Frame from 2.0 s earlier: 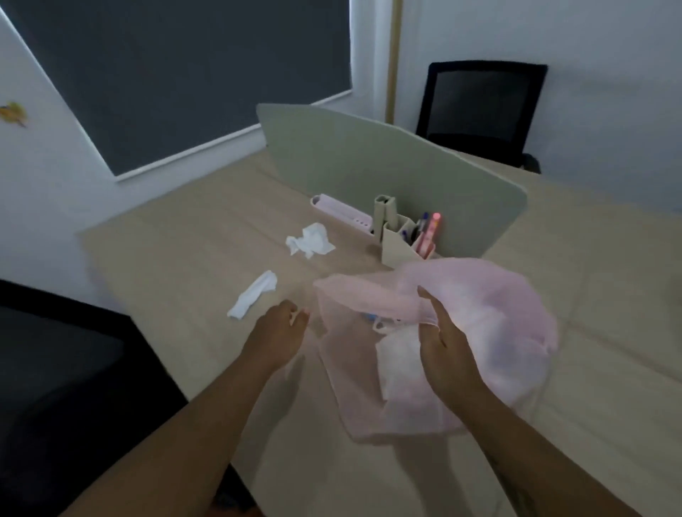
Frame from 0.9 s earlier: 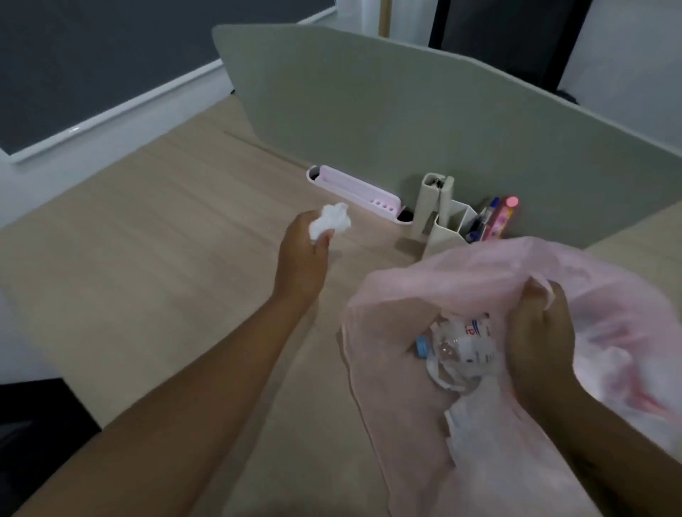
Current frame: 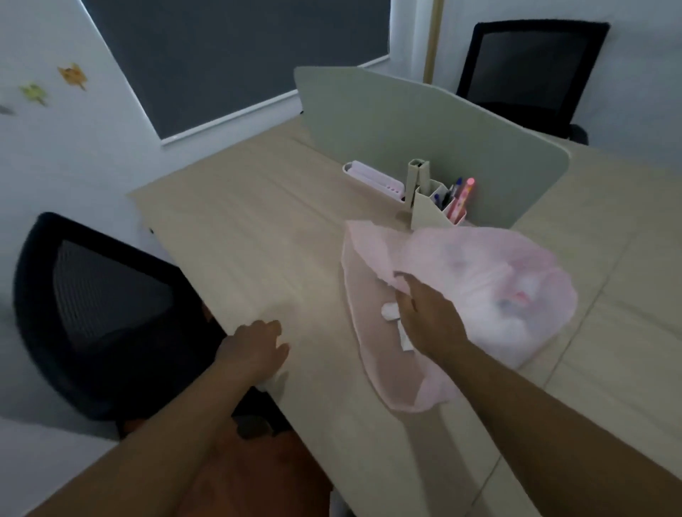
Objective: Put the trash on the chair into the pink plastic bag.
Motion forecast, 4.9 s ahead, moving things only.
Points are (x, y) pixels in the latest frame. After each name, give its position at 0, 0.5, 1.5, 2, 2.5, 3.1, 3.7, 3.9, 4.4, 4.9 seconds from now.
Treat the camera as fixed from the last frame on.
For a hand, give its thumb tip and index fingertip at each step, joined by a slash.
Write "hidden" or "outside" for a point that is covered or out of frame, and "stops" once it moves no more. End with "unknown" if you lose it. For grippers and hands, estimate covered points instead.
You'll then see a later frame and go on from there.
pink plastic bag: (464, 304) (344, 284) (344, 284) (344, 284) (344, 284) (344, 284) (344, 284) (363, 290) (352, 293) (350, 283)
black mesh office chair: (123, 320) (111, 330) (27, 338) (75, 343) stops
bunch of crumpled white tissues: hidden (248, 396) (248, 396) (241, 409) (261, 418) (277, 382) (283, 389) (235, 382) (247, 273) (331, 265)
left hand: (290, 341)/(279, 331) (206, 439)/(209, 390) (15, 454)/(29, 439) (181, 418)/(172, 395) (211, 433)/(211, 421) (237, 370)/(237, 354) (251, 375)/(255, 362) (205, 363)/(214, 352) (188, 255)/(192, 255) (271, 269)/(275, 256)
right hand: (401, 286)/(397, 274) (327, 366)/(326, 335) (240, 327)/(235, 303) (241, 323)/(240, 301) (240, 320)/(242, 300) (243, 321)/(243, 301) (241, 318)/(241, 300) (243, 312)/(241, 298) (272, 250)/(261, 261) (314, 216)/(291, 209)

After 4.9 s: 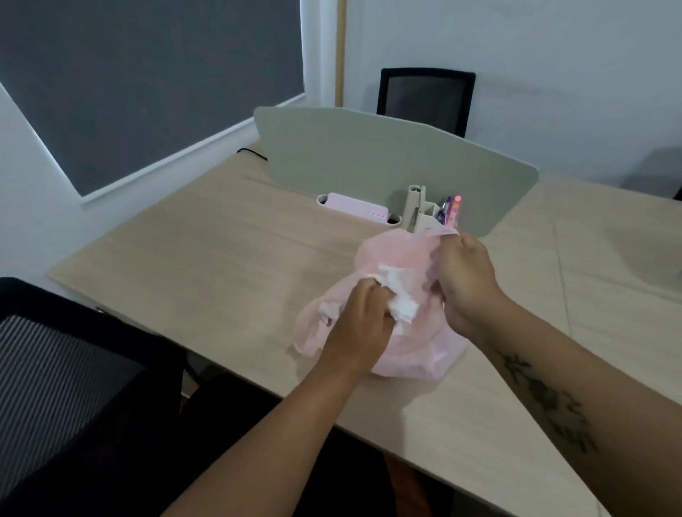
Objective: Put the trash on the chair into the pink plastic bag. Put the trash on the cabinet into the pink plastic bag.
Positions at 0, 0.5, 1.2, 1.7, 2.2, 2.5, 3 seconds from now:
pink plastic bag: (394, 309) (391, 312) (387, 318) (382, 311) (390, 305) (416, 299) (439, 228)
black mesh office chair: (85, 400) (85, 400) outside (178, 496) (225, 464) (225, 464) hidden
bunch of crumpled white tissues: (395, 295) (347, 317) (347, 317) (347, 317) (362, 302) (398, 289) (412, 222)
left hand: (383, 312)/(389, 298) (317, 318)/(321, 319) outside (89, 493)/(79, 506) (303, 371)/(228, 329) (366, 302)/(325, 276) (334, 120)/(329, 144)
right hand: (446, 249)/(430, 247) (456, 251)/(442, 251) (387, 267)/(372, 277) (412, 260)/(396, 265) (450, 227)/(428, 236) (517, 219)/(490, 227) (597, 125)/(602, 138)

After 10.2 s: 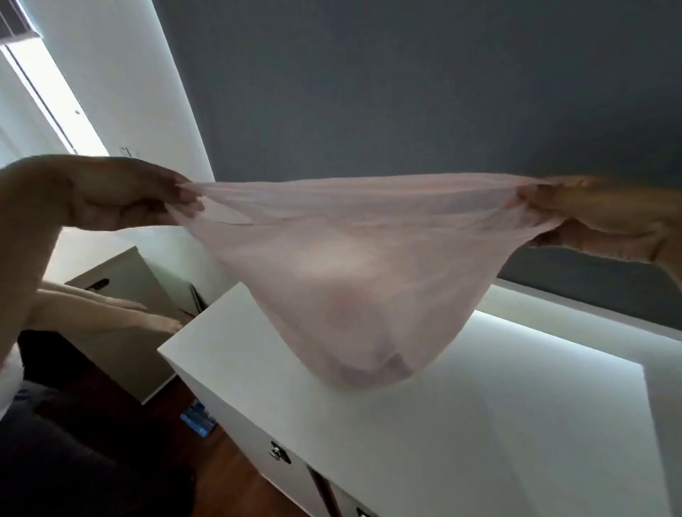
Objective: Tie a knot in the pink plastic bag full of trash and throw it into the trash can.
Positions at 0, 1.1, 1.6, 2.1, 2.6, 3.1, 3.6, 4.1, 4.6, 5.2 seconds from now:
pink plastic bag: (357, 272) (386, 326) (420, 326) (406, 331) (415, 316) (431, 330) (419, 343) (420, 342) (415, 348) (415, 352)
left hand: (205, 178)/(216, 183) (331, 239)/(346, 237) (339, 204)/(350, 213) (364, 209)/(386, 231) (384, 235)/(392, 253) (423, 258)/(437, 263) (416, 248)/(422, 257) (405, 240)/(429, 273) (425, 243)/(436, 279) (443, 253)/(432, 268)
right hand: (516, 196)/(494, 199) (578, 272)/(583, 282) (607, 230)/(563, 232) (501, 241)/(471, 256) (515, 271)/(490, 263) (489, 258)/(474, 267) (494, 270)/(478, 267) (510, 253)/(468, 286) (462, 260)/(465, 270) (449, 250)/(444, 259)

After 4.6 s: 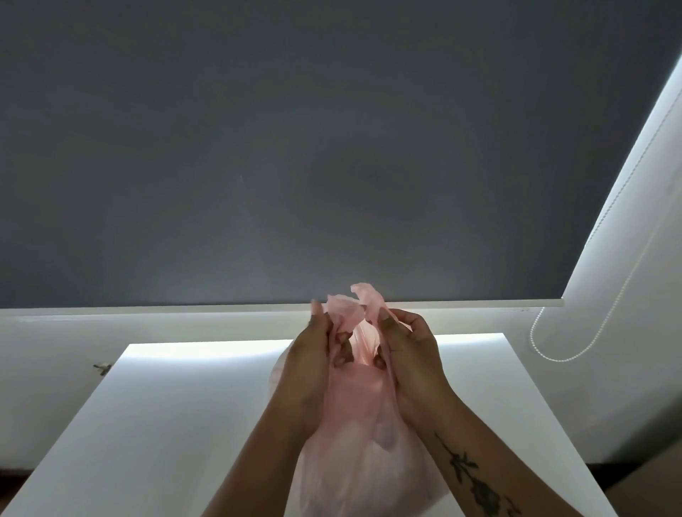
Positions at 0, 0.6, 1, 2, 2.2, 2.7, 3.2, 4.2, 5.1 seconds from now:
pink plastic bag: (362, 426) (366, 432) (360, 429) (368, 428) (371, 425) (370, 424) (369, 423) (365, 379) (353, 372)
left hand: (334, 303)/(358, 338) (353, 305)/(346, 324) (314, 299)/(324, 321) (352, 307)/(337, 319) (354, 306)/(354, 312) (351, 307)/(346, 323) (350, 300)/(351, 318) (273, 310)/(275, 334) (304, 338)/(306, 329)
right hand: (372, 306)/(374, 313) (362, 303)/(355, 311) (377, 305)/(374, 313) (374, 327)/(369, 328) (359, 337)/(363, 314) (375, 336)/(365, 323) (364, 341)/(366, 310) (438, 302)/(429, 320) (344, 339)/(361, 347)

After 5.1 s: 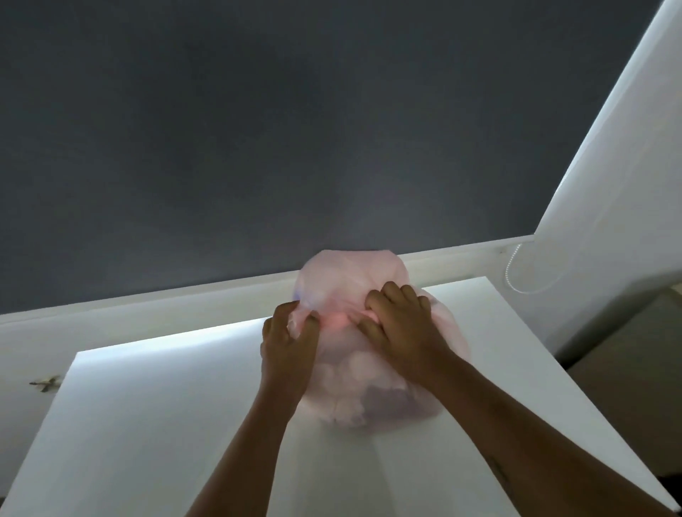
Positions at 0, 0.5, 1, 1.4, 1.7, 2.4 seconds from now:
pink plastic bag: (368, 341) (554, 382) outside outside (677, 459) (516, 426)
left hand: (311, 314)/(306, 304) (489, 344)/(477, 319) outside outside (627, 422)/(627, 419) (534, 444)/(523, 438)
right hand: (356, 309)/(369, 314) (551, 351)/(563, 364) outside outside (663, 467)/(664, 452) (545, 443)/(533, 441)

